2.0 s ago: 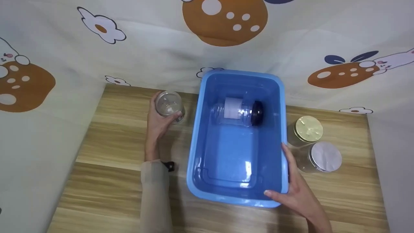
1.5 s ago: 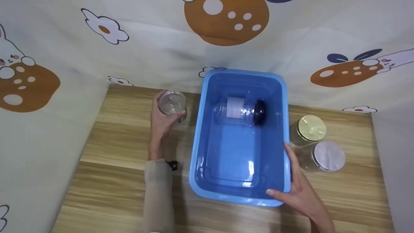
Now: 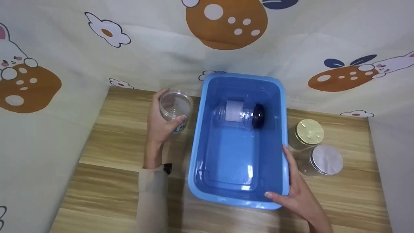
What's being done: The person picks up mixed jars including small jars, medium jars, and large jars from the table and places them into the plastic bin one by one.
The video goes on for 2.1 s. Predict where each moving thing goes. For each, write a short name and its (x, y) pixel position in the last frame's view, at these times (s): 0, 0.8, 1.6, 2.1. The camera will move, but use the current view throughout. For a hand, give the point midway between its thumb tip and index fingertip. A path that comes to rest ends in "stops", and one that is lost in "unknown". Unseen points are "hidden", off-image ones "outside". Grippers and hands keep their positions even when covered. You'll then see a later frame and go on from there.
clear jar with transparent lid and teal label: (177, 109) (177, 110) (189, 108) (201, 109)
left hand: (174, 104) (174, 105) (184, 104) (203, 113)

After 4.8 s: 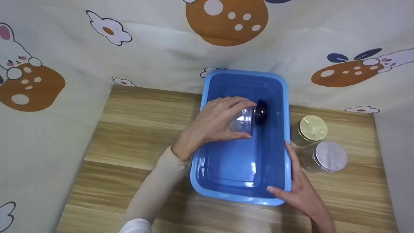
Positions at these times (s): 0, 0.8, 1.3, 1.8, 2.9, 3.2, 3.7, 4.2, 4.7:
clear jar with transparent lid and teal label: (237, 121) (243, 127) (243, 130) (244, 130) (243, 135) (244, 138) stops
left hand: (251, 123) (257, 127) (257, 128) (258, 126) (258, 128) (257, 128) (257, 128) (259, 131) (255, 126)
right hand: (275, 167) (275, 166) (275, 167) (275, 166) (275, 166) (275, 167) (276, 165) (282, 165) (284, 161)

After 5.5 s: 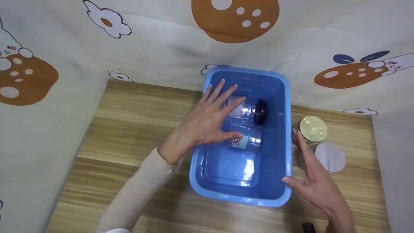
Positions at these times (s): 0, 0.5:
left hand: (242, 118) (231, 117)

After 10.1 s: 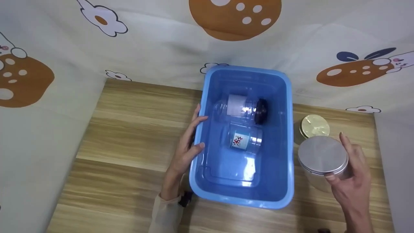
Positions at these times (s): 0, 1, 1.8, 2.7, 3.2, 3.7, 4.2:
large clear jar with silver lid: (323, 162) (320, 161) (315, 156) (307, 154) (300, 153) (290, 153) (281, 154)
right hand: (328, 154) (325, 155) (315, 152) (305, 151) (296, 150) (285, 152) (273, 156)

